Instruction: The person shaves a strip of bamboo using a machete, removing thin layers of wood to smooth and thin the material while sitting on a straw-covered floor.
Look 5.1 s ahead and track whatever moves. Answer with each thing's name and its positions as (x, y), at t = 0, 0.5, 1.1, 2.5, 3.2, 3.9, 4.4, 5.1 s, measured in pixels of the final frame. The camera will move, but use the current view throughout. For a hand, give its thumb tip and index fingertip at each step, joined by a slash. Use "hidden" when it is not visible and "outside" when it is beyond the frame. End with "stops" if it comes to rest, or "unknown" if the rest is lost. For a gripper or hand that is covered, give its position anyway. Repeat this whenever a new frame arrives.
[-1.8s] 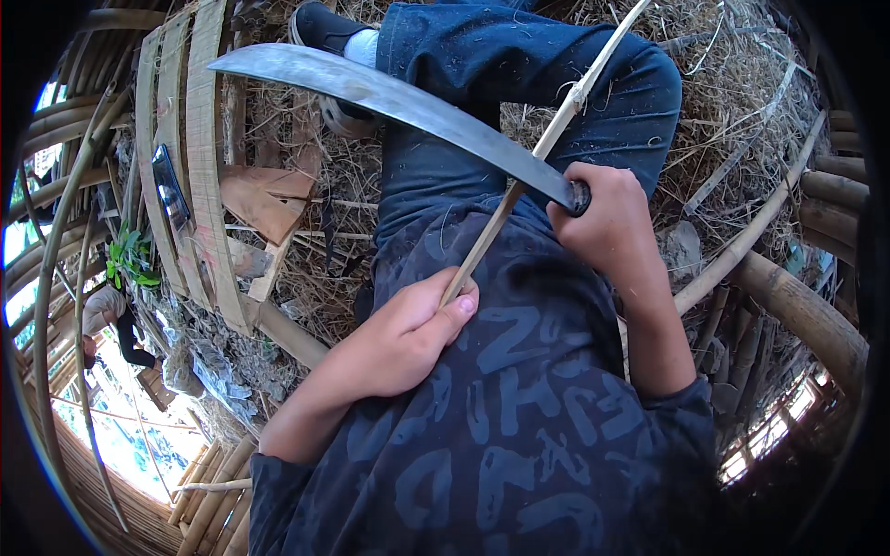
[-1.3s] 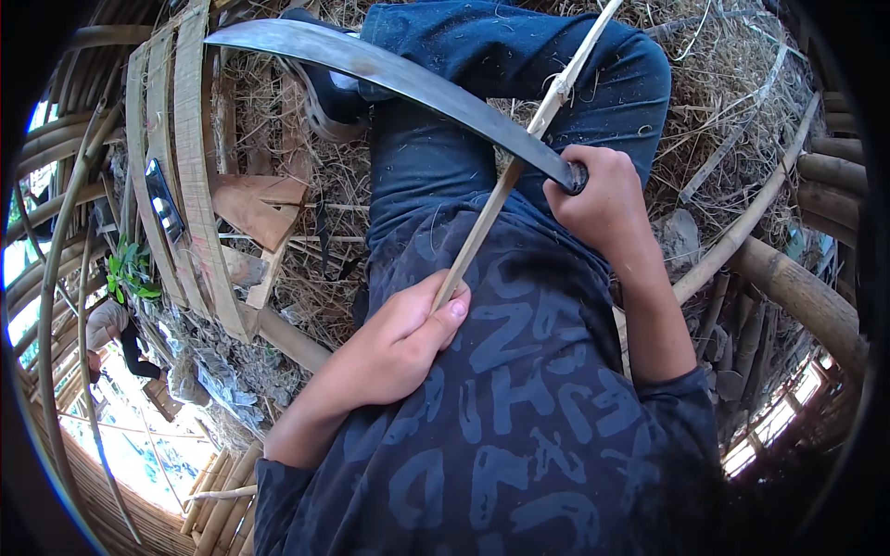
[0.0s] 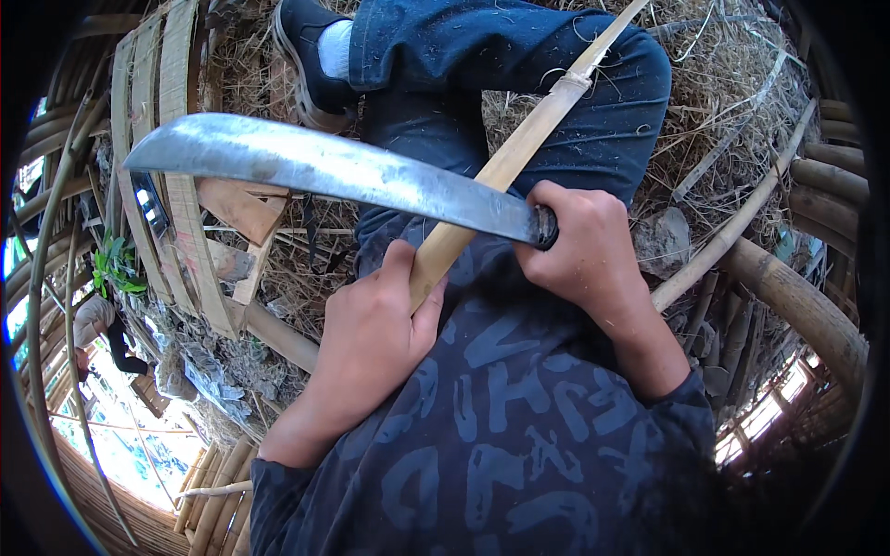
steel machete with black handle: (382, 177) (506, 60) (528, 70) (562, 62) (561, 64) (538, 84) (557, 75) (570, 70)
long pale bamboo strip: (530, 135) (520, 121) (515, 114) (505, 89) (504, 82) (499, 84) (498, 75) (501, 66)
left hand: (438, 282)/(412, 268) (434, 272)/(408, 271) (406, 262)/(388, 265) (425, 215)/(414, 206) (430, 205)/(419, 198) (433, 194)/(421, 184) (438, 192)/(426, 185) (413, 159)/(430, 168)
right hand: (524, 234)/(535, 213) (576, 192)/(579, 177) (575, 160)/(575, 157) (573, 142)/(571, 152) (571, 154)/(571, 166) (579, 163)/(577, 174) (581, 161)/(579, 174) (586, 166)/(584, 176)

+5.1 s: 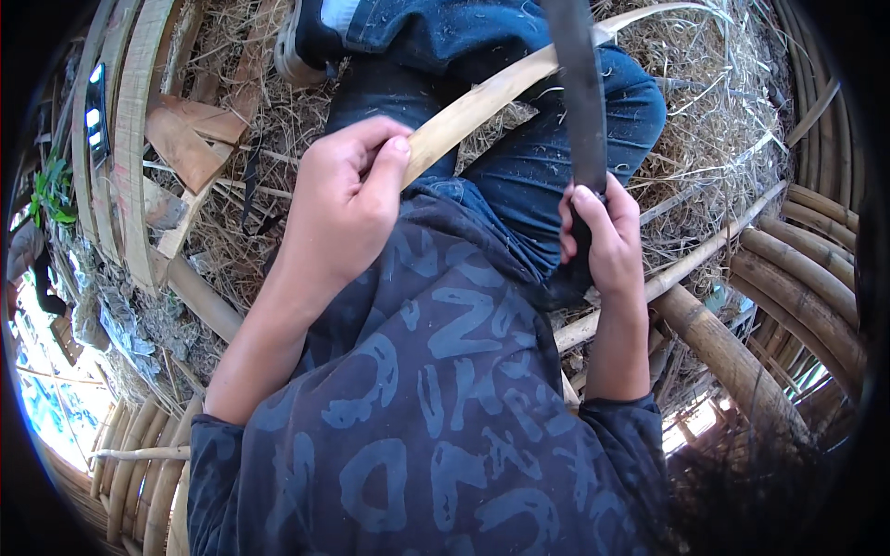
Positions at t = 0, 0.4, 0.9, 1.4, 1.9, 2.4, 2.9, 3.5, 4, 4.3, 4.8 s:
steel machete with black handle: (584, 97) (542, 107) (530, 109) (563, 98) (537, 101) (529, 101) (520, 105) (496, 112) (483, 116) (472, 115) (462, 101)
long pale bamboo strip: (526, 72) (519, 73) (511, 65) (501, 58) (478, 80) (471, 75) (469, 76) (462, 69) (457, 66) (463, 47) (472, 10)
left hand: (401, 139)/(414, 152) (394, 125)/(408, 148) (400, 107)/(417, 121) (362, 64)/(367, 51) (246, 80)/(306, 52) (222, 80)/(280, 47) (213, 79)/(275, 42) (195, 85)/(264, 46) (187, 90)/(263, 49) (179, 90)/(255, 50) (162, 82)/(238, 28)
right hand: (568, 193)/(562, 201) (560, 213)/(556, 219) (555, 218)/(548, 225) (560, 207)/(552, 213) (555, 225)/(548, 229) (550, 217)/(545, 222) (550, 224)/(543, 228) (544, 239)/(541, 244) (540, 242)/(536, 247) (530, 239)/(530, 243) (528, 245)/(525, 248)

